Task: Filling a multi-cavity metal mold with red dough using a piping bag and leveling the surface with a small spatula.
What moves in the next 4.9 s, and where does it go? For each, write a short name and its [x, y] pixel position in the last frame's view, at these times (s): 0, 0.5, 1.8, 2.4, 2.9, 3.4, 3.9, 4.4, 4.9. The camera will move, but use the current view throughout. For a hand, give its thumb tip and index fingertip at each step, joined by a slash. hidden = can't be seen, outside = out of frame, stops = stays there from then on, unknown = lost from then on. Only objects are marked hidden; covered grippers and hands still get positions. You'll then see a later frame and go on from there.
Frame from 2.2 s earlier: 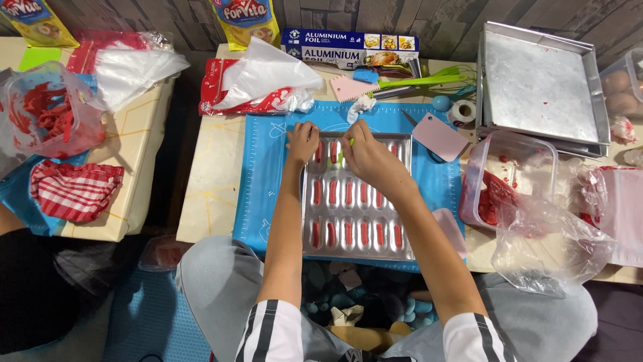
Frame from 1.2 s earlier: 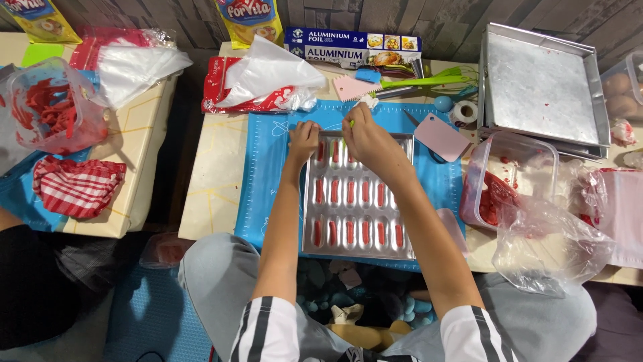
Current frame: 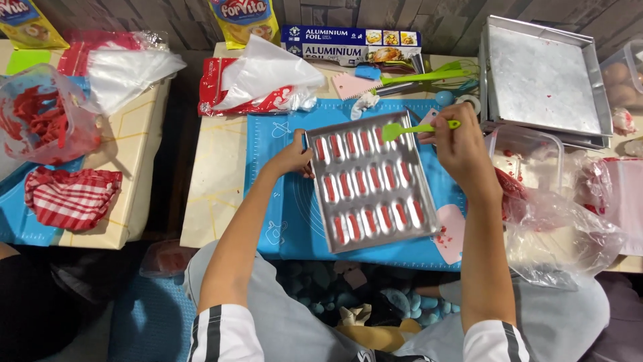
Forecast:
small green spatula: [417, 129] [413, 137] [346, 177] [354, 201] [348, 197] [343, 192] [344, 191] [356, 175] [355, 175]
right hand: [438, 120]/[433, 126] [428, 148]/[420, 146] [354, 187]/[350, 184] [356, 212]/[357, 210] [348, 206]/[352, 204] [345, 196]/[348, 194] [350, 187]/[353, 186] [365, 162]/[361, 166] [364, 158]/[362, 164]

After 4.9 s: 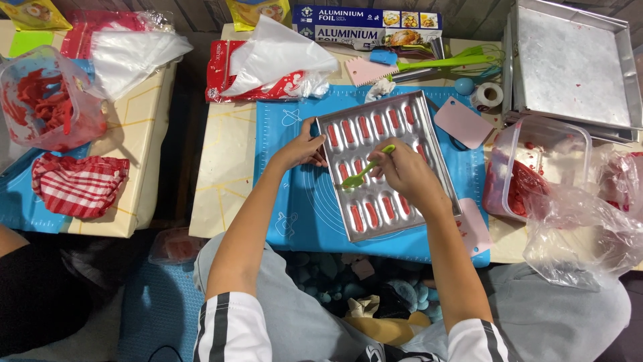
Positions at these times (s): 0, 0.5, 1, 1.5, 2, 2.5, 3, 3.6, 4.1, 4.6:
small green spatula: [368, 168] [370, 164] [374, 162] [364, 179] [351, 183] [356, 179] [373, 159] [379, 168] [381, 174] [362, 169]
right hand: [377, 151]/[375, 157] [383, 142]/[379, 149] [383, 144]/[378, 151] [370, 173]/[374, 170] [353, 182]/[358, 179] [357, 178]/[362, 172] [374, 166]/[377, 161] [388, 174]/[381, 174] [391, 169]/[390, 173] [368, 167]/[371, 165]

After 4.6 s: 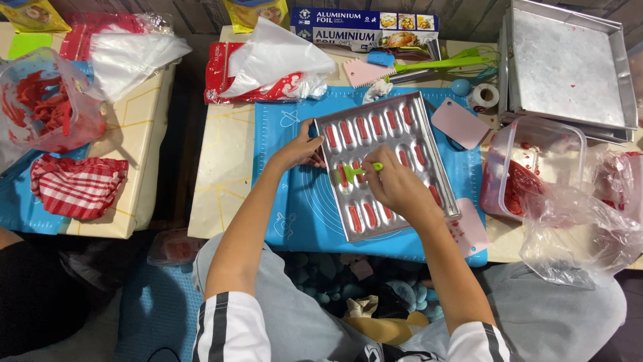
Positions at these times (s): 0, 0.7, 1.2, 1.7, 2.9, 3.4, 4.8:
small green spatula: [362, 170] [362, 171] [372, 168] [372, 167] [382, 169] [378, 179] [390, 148]
right hand: [367, 167]/[370, 166] [365, 163]/[370, 166] [382, 159]/[385, 162] [382, 158]/[384, 161] [389, 162]/[390, 165] [388, 175]/[388, 173] [400, 137]/[401, 136]

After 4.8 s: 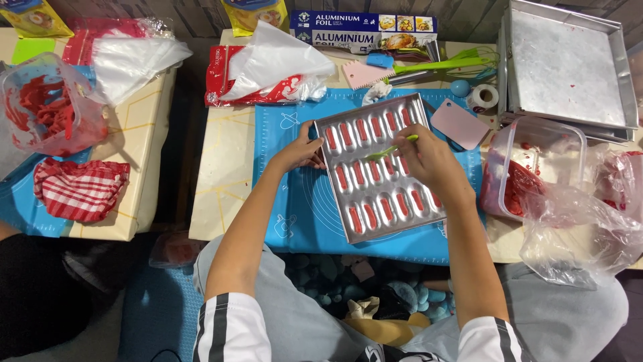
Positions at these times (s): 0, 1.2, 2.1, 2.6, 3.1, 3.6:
small green spatula: [390, 150] [408, 175] [397, 175] [393, 158] [410, 146] [409, 157]
right hand: [400, 138]/[400, 138] [418, 165]/[419, 167] [406, 167]/[407, 167] [398, 141]/[400, 143] [417, 130]/[418, 132] [413, 143]/[415, 142]

